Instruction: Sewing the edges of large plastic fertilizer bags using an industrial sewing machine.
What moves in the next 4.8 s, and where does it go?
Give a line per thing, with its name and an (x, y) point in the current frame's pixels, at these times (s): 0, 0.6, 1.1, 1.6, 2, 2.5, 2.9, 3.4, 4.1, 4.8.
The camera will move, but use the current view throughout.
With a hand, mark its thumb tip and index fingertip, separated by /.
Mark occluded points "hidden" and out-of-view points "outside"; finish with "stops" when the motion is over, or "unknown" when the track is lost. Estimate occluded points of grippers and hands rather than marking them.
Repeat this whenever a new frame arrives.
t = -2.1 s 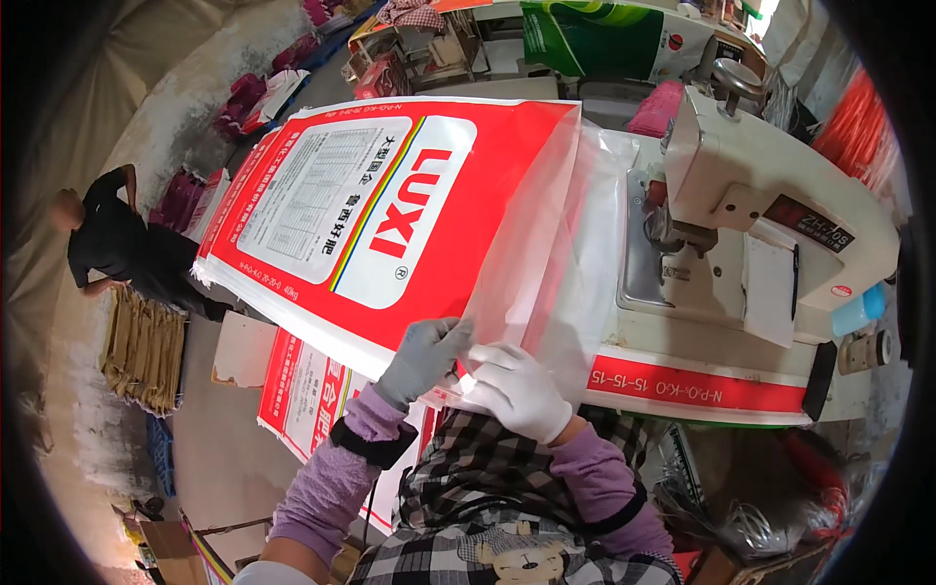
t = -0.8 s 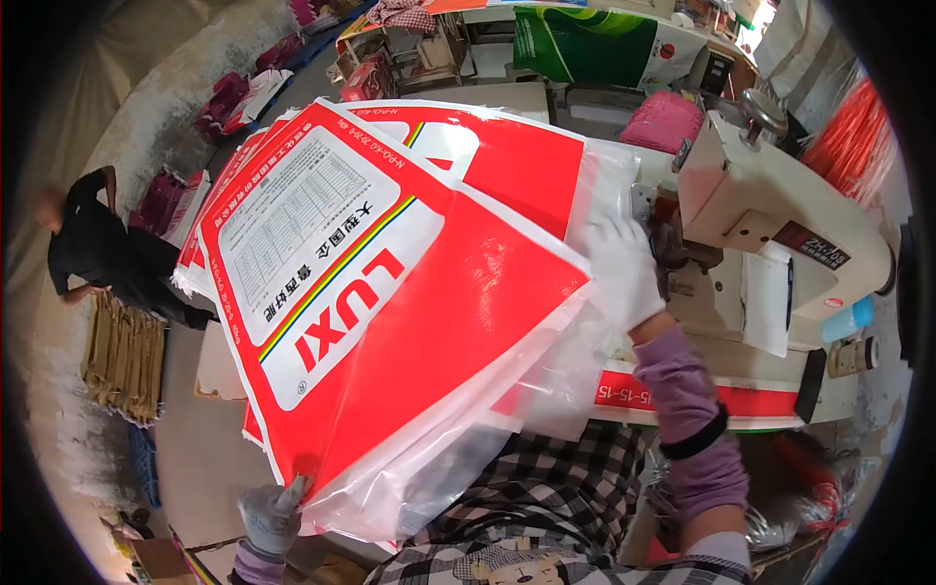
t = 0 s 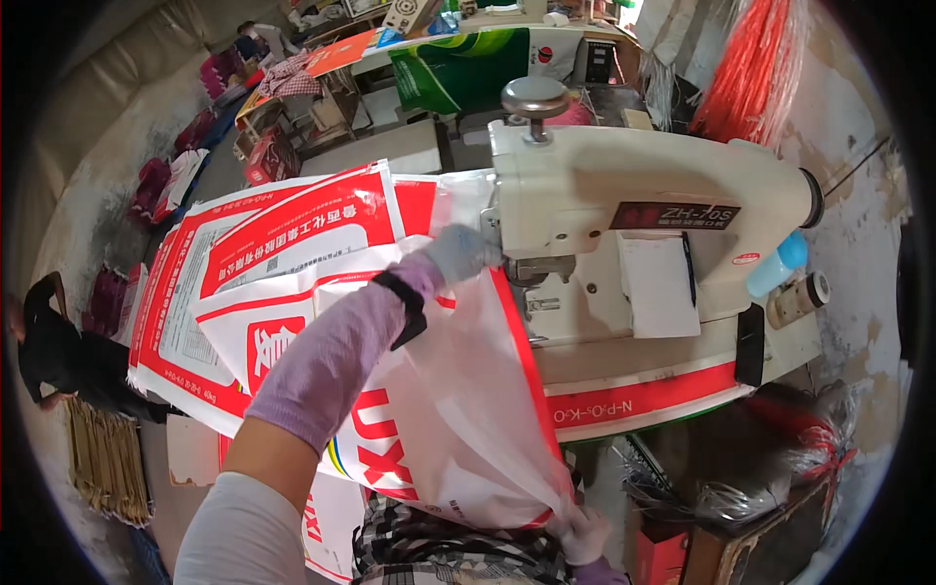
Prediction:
red and white LUXI fertilizer bag: (395, 373) (357, 291) (350, 181) (318, 293) (338, 336) (351, 308) (340, 295) (321, 307) (332, 323) (355, 340)
left hand: (474, 266)/(489, 265) (475, 391)/(483, 376) (414, 206)/(422, 210) (391, 474)/(393, 484) (441, 511)/(461, 499) (445, 500)/(416, 453) (471, 514)/(463, 510) (440, 518)/(445, 504) (471, 514)/(459, 505) (389, 353)/(384, 337)
right hand: (555, 520)/(567, 504) (509, 467)/(512, 435) (506, 340)/(502, 315) (471, 376)/(456, 358) (466, 478)/(467, 443) (478, 463)/(499, 416) (496, 334)/(496, 327) (488, 435)/(489, 406) (494, 490)/(489, 462) (480, 402)/(494, 394)

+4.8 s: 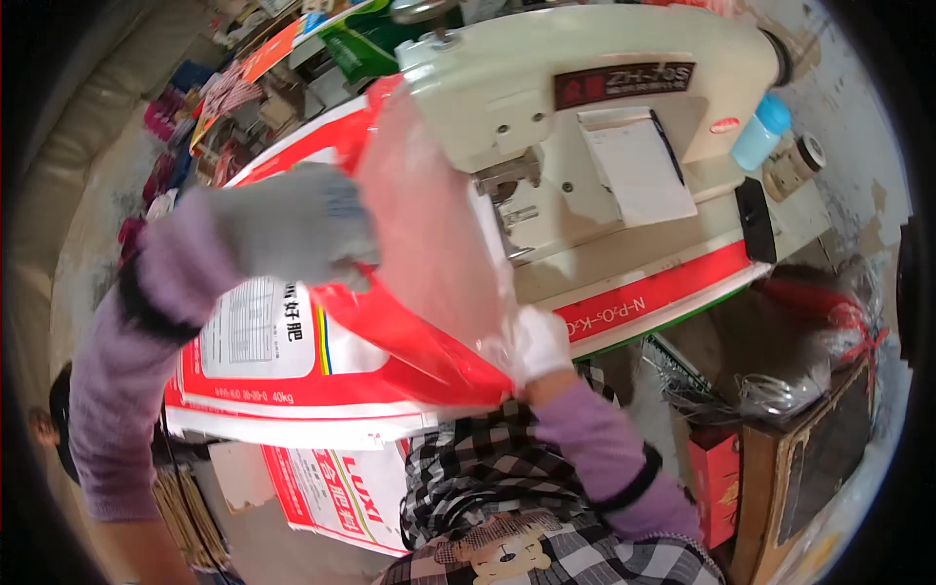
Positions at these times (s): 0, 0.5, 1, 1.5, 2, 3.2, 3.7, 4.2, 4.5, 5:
red and white LUXI fertilizer bag: (344, 300) (307, 230) (262, 250) (292, 309) (289, 318) (274, 334) (290, 525) (326, 488) (317, 490) (317, 490)
red and white LUXI fertilizer bag: (300, 358) (300, 358) (300, 358) (300, 358) (300, 358) (300, 358) (300, 358) (300, 358) (300, 358) (252, 311)
left hand: (369, 299)/(364, 285) (150, 179)/(155, 143) (52, 268)/(51, 255) (515, 323)/(525, 274) (481, 256)/(479, 212) (242, 458)/(261, 442) outside (470, 569)/(473, 567) (435, 553)/(438, 554) (448, 343)/(443, 333)
right hand: (493, 334)/(506, 323) (498, 288)/(502, 245) (429, 394)/(429, 370) (479, 454)/(473, 452) (472, 482)/(495, 484) (410, 358)/(405, 322) (385, 454)/(381, 447) (453, 404)/(447, 394) (452, 408)/(449, 397) (436, 470)/(437, 466)

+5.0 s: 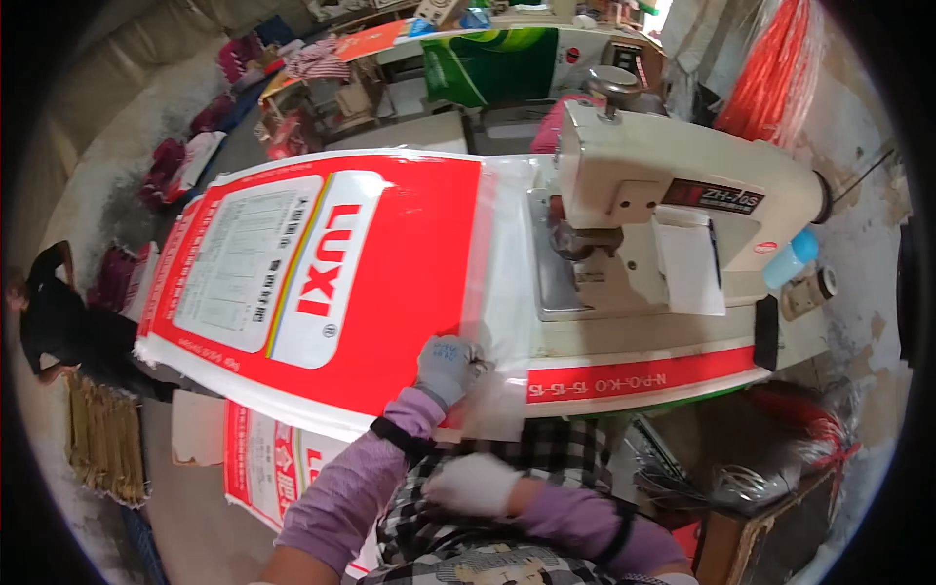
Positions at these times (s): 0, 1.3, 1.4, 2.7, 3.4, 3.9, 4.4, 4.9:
red and white LUXI fertilizer bag: (322, 271) (321, 269) (328, 266) (296, 265) (314, 323) (313, 335) (290, 337) (410, 332)
left hand: (482, 367)/(479, 357) (453, 331)/(460, 324) (450, 333)/(457, 323) (399, 361)/(401, 369) (302, 539)/(299, 509) (265, 508)/(248, 511) (193, 471)/(189, 455) (522, 207)/(530, 209)
right hand: (437, 485)/(437, 481) (535, 346)/(533, 330) (530, 347)/(534, 330) (417, 425)/(412, 420) (531, 295)/(537, 288) (511, 300)/(513, 272) (427, 336)/(408, 320) (590, 469)/(599, 446)

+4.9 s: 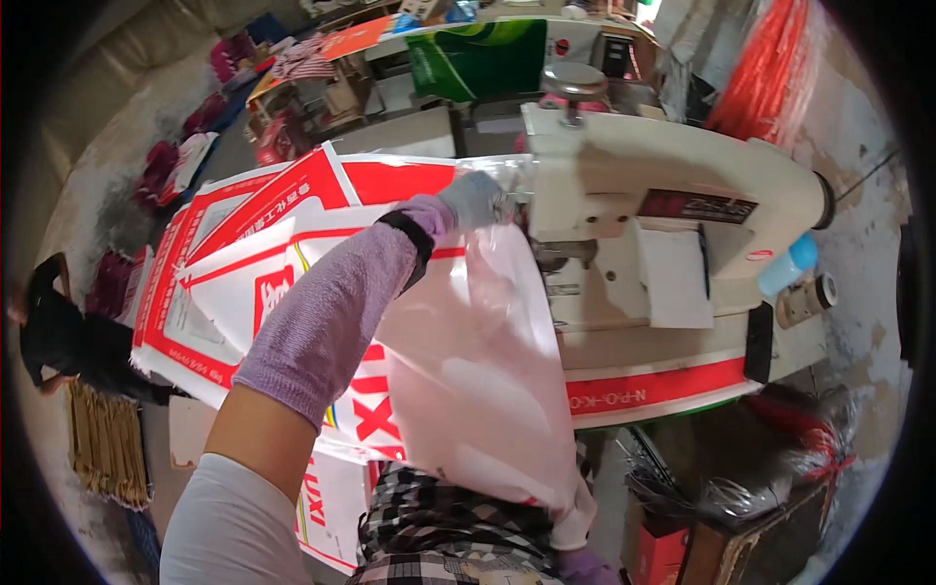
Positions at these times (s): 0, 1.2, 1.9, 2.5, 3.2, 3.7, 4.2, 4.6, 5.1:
red and white LUXI fertilizer bag: (388, 344) (363, 323) (426, 401) (403, 291) (368, 394) (397, 274) (309, 269) (158, 358) (342, 311)
left hand: (496, 220)/(504, 221) (425, 489)/(428, 489) (466, 525)/(475, 515) (451, 482)/(442, 474) (467, 538)/(463, 530) (450, 482)/(446, 478) (296, 90)/(298, 92) (131, 225)/(132, 224) (556, 426)/(568, 392)
right hand: (561, 490)/(573, 466) (431, 389)/(447, 371) (514, 479)/(522, 444) (519, 339)/(523, 318) (506, 389)/(542, 353) (512, 328)/(521, 335) (551, 380)/(555, 352) (544, 436)/(544, 413) (464, 498)/(466, 491)

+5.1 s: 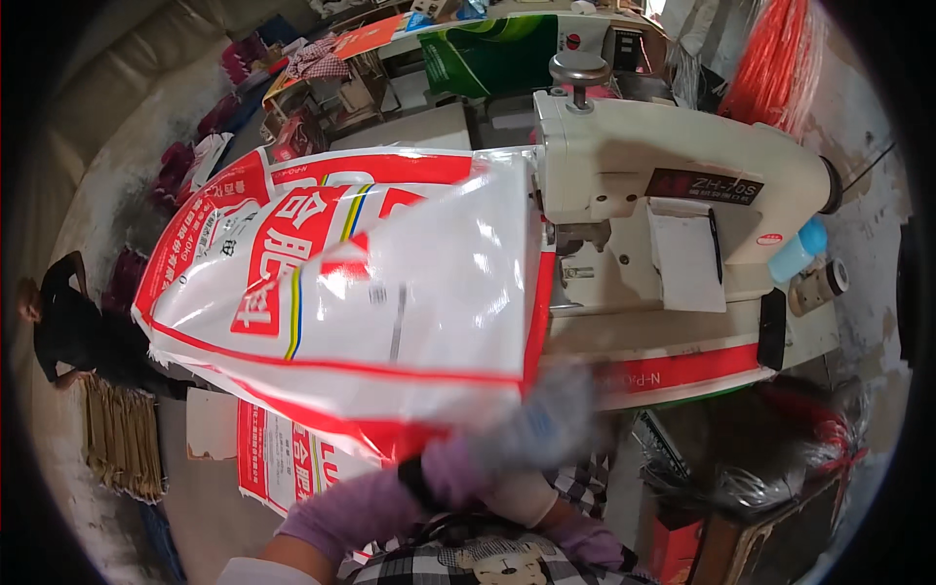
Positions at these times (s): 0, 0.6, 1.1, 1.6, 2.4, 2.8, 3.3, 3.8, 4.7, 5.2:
red and white LUXI fertilizer bag: (344, 292) (298, 314) (352, 276) (284, 290) (278, 495) (305, 457) (264, 462) stops
red and white LUXI fertilizer bag: (388, 168) (388, 168) (388, 168) (388, 168) (388, 168) (388, 168) (292, 284) (282, 283) (276, 288) (263, 310)
left hand: (559, 407)/(569, 373) (520, 303)/(520, 268) (248, 386)/(233, 345) (184, 373)/(192, 365) outside (377, 561)/(375, 564) (450, 382)/(439, 366) (420, 370)/(427, 362) (370, 373)/(377, 381) (375, 398)/(364, 397)
right hand: (470, 483)/(472, 477) (473, 491)/(476, 493) (499, 438)/(502, 430) (371, 442)/(375, 430) (423, 425)/(421, 420) (457, 431)/(452, 424) (426, 481)/(429, 477) (424, 356)/(429, 360) (376, 423)/(379, 414) (366, 386)/(364, 375)

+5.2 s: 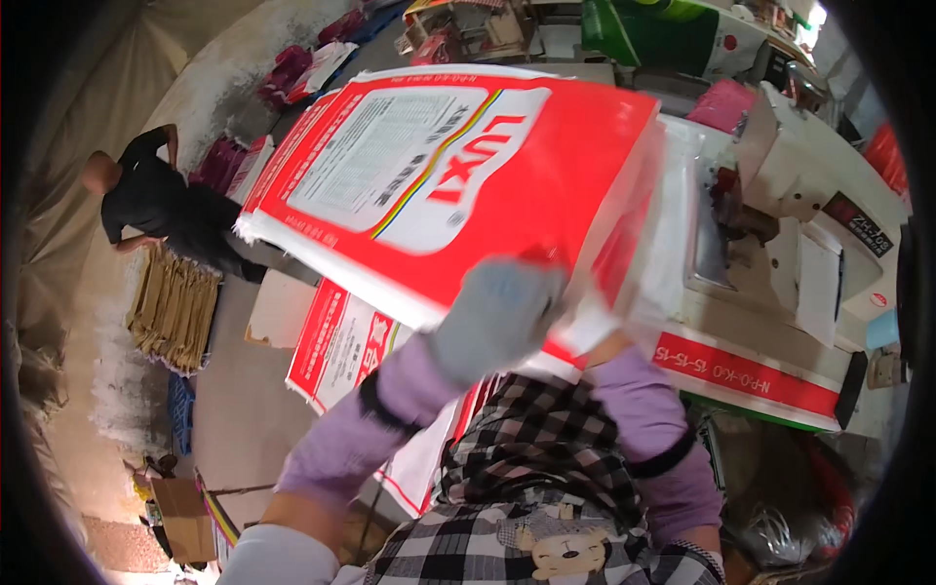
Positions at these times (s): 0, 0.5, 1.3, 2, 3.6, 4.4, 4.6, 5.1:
red and white LUXI fertilizer bag: (446, 183) (432, 225) (425, 238) (534, 272) (534, 189) (564, 200) (525, 191) (532, 204)
left hand: (556, 314)/(542, 310) (346, 430)/(350, 409) (332, 441)/(347, 418) (663, 168)/(668, 169) (651, 437)/(666, 434) (712, 266)/(691, 238) (640, 484)/(636, 475) (597, 486)/(603, 472)
right hand: (529, 301)/(525, 290) (671, 253)/(694, 247) (644, 238)/(650, 224) (666, 452)/(675, 436) (646, 372)/(645, 339) (678, 319)/(683, 306) (676, 278)/(676, 281) (673, 327)/(701, 297)

